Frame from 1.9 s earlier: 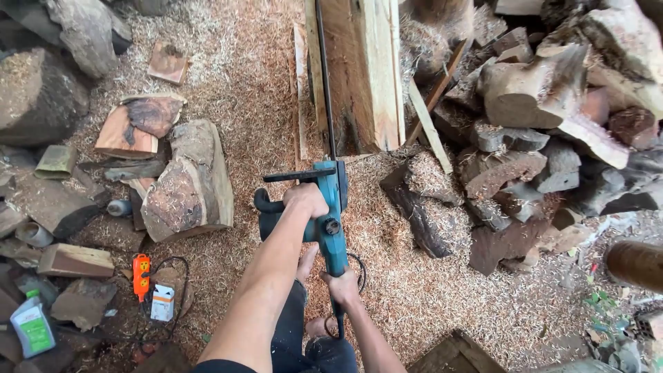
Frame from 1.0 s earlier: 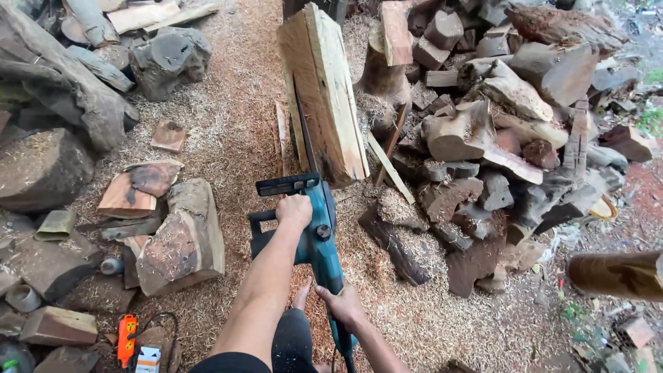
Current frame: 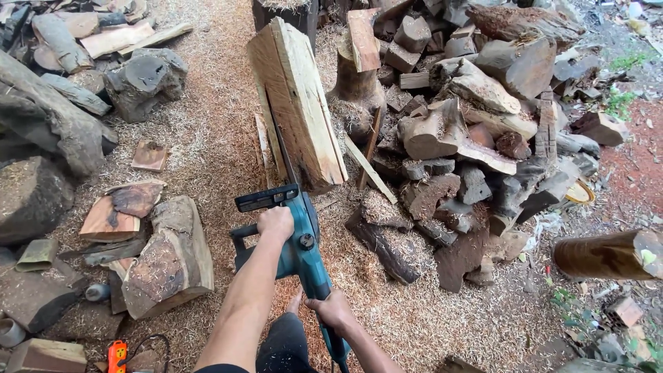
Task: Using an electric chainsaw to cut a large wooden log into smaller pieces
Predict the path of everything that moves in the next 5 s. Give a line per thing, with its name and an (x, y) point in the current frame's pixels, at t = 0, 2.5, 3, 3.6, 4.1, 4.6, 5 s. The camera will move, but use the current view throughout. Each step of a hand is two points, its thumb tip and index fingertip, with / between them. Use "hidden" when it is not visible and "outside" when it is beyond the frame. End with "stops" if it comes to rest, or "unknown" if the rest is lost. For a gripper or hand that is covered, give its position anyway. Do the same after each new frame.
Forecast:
teal electric chainsaw: (299, 226) (170, 289) (162, 279) (146, 266) stops
large squared wooden log: (297, 106) (297, 106) (297, 106) (297, 106) (297, 106) (288, 106) (277, 90)
left hand: (282, 218)/(285, 223) (168, 309)/(165, 308) (161, 294)/(151, 299) (211, 263)/(207, 265) (266, 224)/(264, 234) (276, 202)/(298, 219) (273, 192)/(288, 203)

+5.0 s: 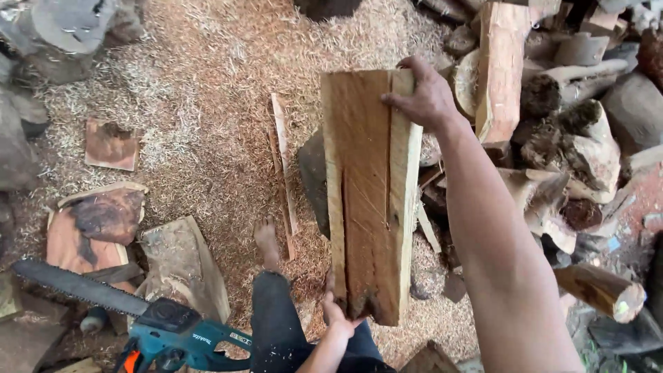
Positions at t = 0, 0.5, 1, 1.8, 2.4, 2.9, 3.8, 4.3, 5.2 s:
teal electric chainsaw: (168, 332) (168, 332) (168, 332) (168, 332) (168, 332) (168, 332) (172, 328) (212, 372) outside
large squared wooden log: (368, 192) (384, 216) (394, 209) (379, 217) (383, 218) (380, 232) (380, 252) (380, 245) (380, 245)
left hand: (331, 290)/(343, 289) (255, 235)/(233, 248) (366, 110)/(331, 94) (354, 283)/(319, 274) (375, 308)/(343, 284) (282, 339)/(266, 339) (163, 327)/(158, 342) (212, 360)/outside outside
right hand: (384, 100)/(396, 72) (463, 171)/(487, 171) (422, 296)/(422, 303) (385, 328)/(378, 340) (381, 309)/(377, 323) (388, 313)/(382, 320) (414, 318)/(411, 328) outside outside

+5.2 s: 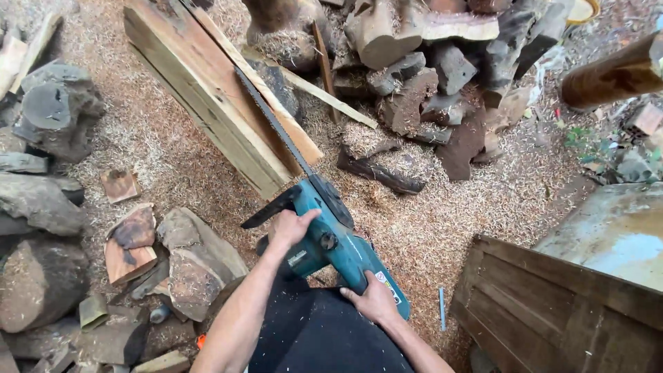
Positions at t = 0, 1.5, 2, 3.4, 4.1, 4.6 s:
teal electric chainsaw: (320, 223) (329, 207) (327, 207) (323, 205) (322, 203) (327, 210)
left hand: (320, 210)/(298, 229) (341, 212)/(311, 214) (339, 210)/(308, 212) (335, 208)/(306, 207) (333, 206)/(305, 205) (339, 199)/(308, 210)
right hand: (340, 290)/(363, 273) (349, 268)/(359, 262) (350, 269)/(360, 263) (346, 267)/(362, 261) (344, 263)/(363, 261) (350, 271)/(359, 266)

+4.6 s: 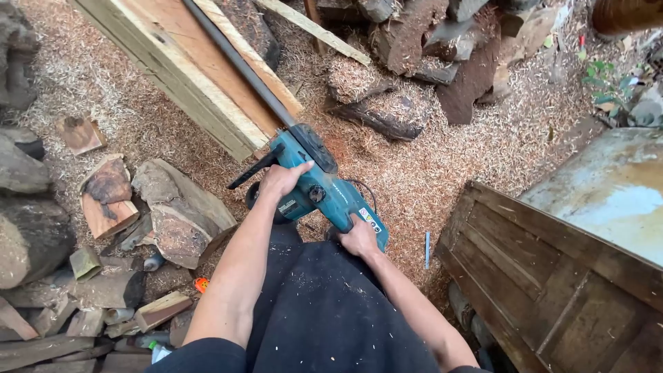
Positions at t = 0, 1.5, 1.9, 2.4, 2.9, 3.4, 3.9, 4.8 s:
left hand: (318, 165)/(286, 173) (308, 163)/(283, 164) (305, 161)/(283, 164) (315, 165)/(288, 170) (321, 164)/(290, 168) stops
right hand: (335, 232)/(345, 226) (338, 230)/(346, 222) (339, 233)/(349, 224) (341, 231)/(348, 223) (338, 218)/(345, 211) (338, 215)/(344, 208) (341, 224)/(348, 217) (340, 220)/(347, 214)

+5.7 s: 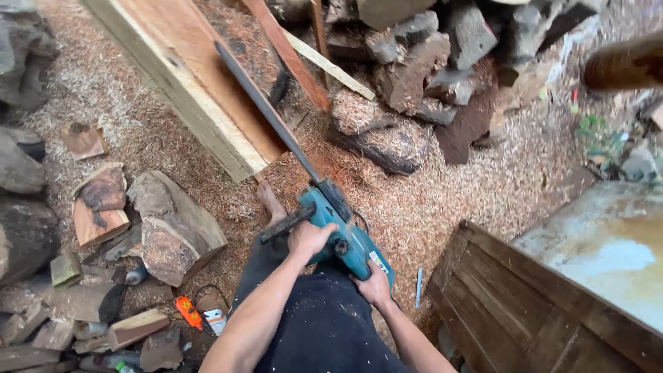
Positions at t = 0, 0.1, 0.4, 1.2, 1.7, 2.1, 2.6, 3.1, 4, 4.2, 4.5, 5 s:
teal electric chainsaw: (331, 223) (329, 226) (291, 228) (233, 249) (241, 264) (248, 278) (236, 244) (236, 231) (243, 221) (238, 219) (228, 219) (220, 214)
left hand: (344, 226)/(315, 228) (335, 232)/(315, 226) (291, 232)/(271, 253) (231, 247)/(216, 243) (243, 259)/(222, 246) (250, 277)/(223, 260) (226, 235)/(216, 223) (223, 224)/(219, 218) (227, 222)/(225, 219) (220, 217)/(220, 213) (211, 208)/(211, 204) (202, 202)/(202, 200)
right hand: (350, 275)/(362, 267) (346, 282)/(360, 268) (330, 289)/(343, 281) (266, 318)/(294, 300) (272, 328)/(296, 315) (281, 343)/(305, 325) (256, 325)/(280, 318) (257, 306)/(281, 295) (266, 288)/(287, 278) (260, 289)/(282, 277) (245, 294)/(273, 281) (239, 289)/(267, 276)

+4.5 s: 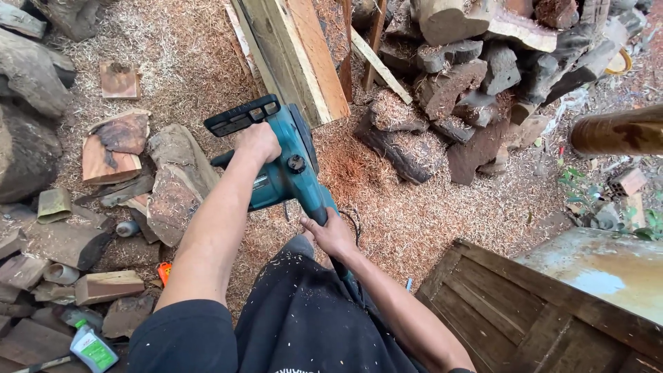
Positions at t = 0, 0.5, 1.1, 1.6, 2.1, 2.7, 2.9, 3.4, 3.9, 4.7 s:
teal electric chainsaw: (288, 153) (285, 146) (295, 164) (298, 174) (298, 179) (300, 181) (300, 184) (303, 189) (314, 212) (328, 239)
left hand: (270, 143)/(266, 142) (265, 135)/(262, 136) (279, 161)/(274, 161) (282, 178)/(279, 177) (284, 181)/(282, 180) (285, 182)/(283, 181) (286, 185)/(284, 183) (289, 192)/(288, 192) (302, 217)/(300, 218) (318, 248)/(314, 246)
right hand: (298, 217)/(316, 219) (296, 209)/(314, 212) (307, 229)/(322, 229) (309, 236)/(323, 234) (308, 238)/(321, 234) (308, 240)/(320, 234) (307, 243)/(318, 234) (312, 245)/(322, 237) (324, 267)/(335, 260) (344, 301)/(352, 296)

